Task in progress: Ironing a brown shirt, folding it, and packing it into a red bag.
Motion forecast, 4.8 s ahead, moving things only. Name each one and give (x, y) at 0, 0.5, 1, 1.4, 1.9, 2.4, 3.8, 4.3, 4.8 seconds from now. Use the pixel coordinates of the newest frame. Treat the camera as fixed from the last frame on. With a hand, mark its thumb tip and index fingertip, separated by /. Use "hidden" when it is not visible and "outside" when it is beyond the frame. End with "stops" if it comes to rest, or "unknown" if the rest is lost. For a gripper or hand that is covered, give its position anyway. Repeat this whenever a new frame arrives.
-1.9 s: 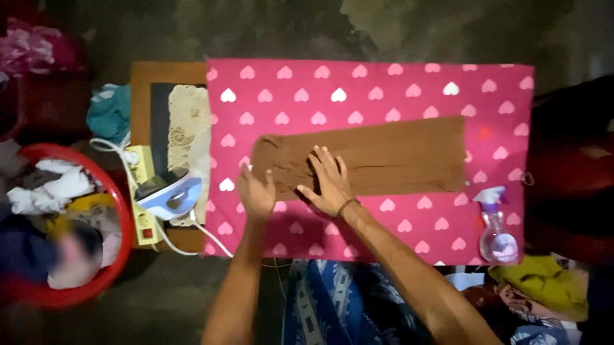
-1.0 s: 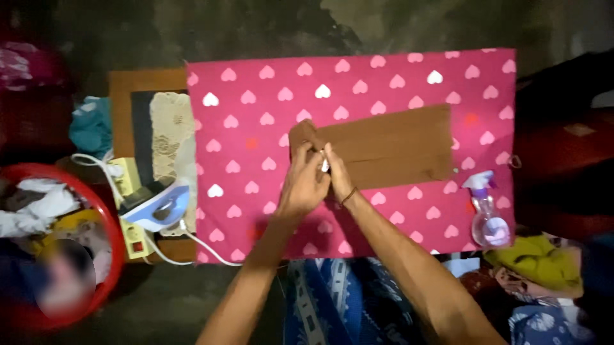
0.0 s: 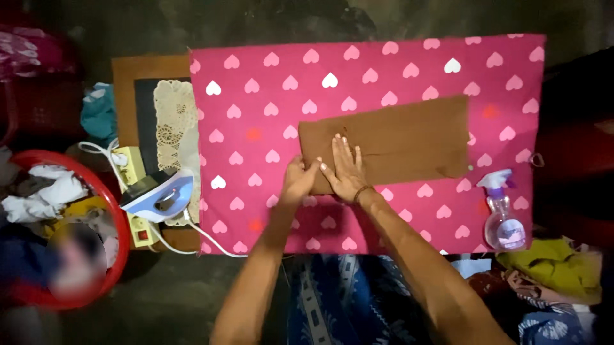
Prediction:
brown shirt: (386, 146) (403, 147) (423, 143) (430, 137) (433, 144) (444, 149) outside outside outside
red handbag: (579, 177) (579, 177) (579, 177) (579, 177) (579, 177) (579, 177) (579, 177) (564, 147) (564, 167)
left hand: (318, 160)/(308, 159) (355, 150)/(346, 150) (399, 155)/(384, 134) (411, 166)/(400, 137) (404, 154)/(377, 135) (455, 160)/(448, 151) outside outside outside
right hand: (323, 167)/(337, 138) (358, 158)/(361, 143) (404, 161)/(421, 140) (401, 158)/(412, 131) (417, 150)/(414, 132) (461, 131)/(451, 132) outside/(613, 184) outside outside

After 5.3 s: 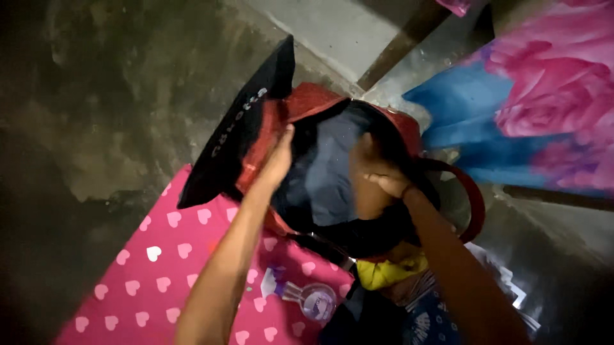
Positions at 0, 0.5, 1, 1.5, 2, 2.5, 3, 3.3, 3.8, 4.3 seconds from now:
brown shirt: (370, 180) (321, 160) (323, 157) (332, 144) (314, 175) stops
red handbag: (336, 168) (330, 187) (327, 186) (339, 179) (320, 182) (334, 175) (345, 193) (295, 274) outside (195, 284)
left hand: (286, 127)/(279, 127) (308, 157)/(299, 144) (302, 183)/(310, 159) (314, 177)/(317, 155) (310, 226)/(299, 229) (287, 205)/(261, 187) (277, 244)/(260, 231) outside outside outside
right hand: (368, 177)/(365, 170) (327, 156)/(342, 151) (329, 173)/(343, 146) (324, 172)/(345, 147) (323, 206)/(337, 211) (375, 208)/(414, 183) (398, 215)/(408, 178) (353, 302)/(348, 263) outside/(214, 334) (226, 272)/(193, 255)

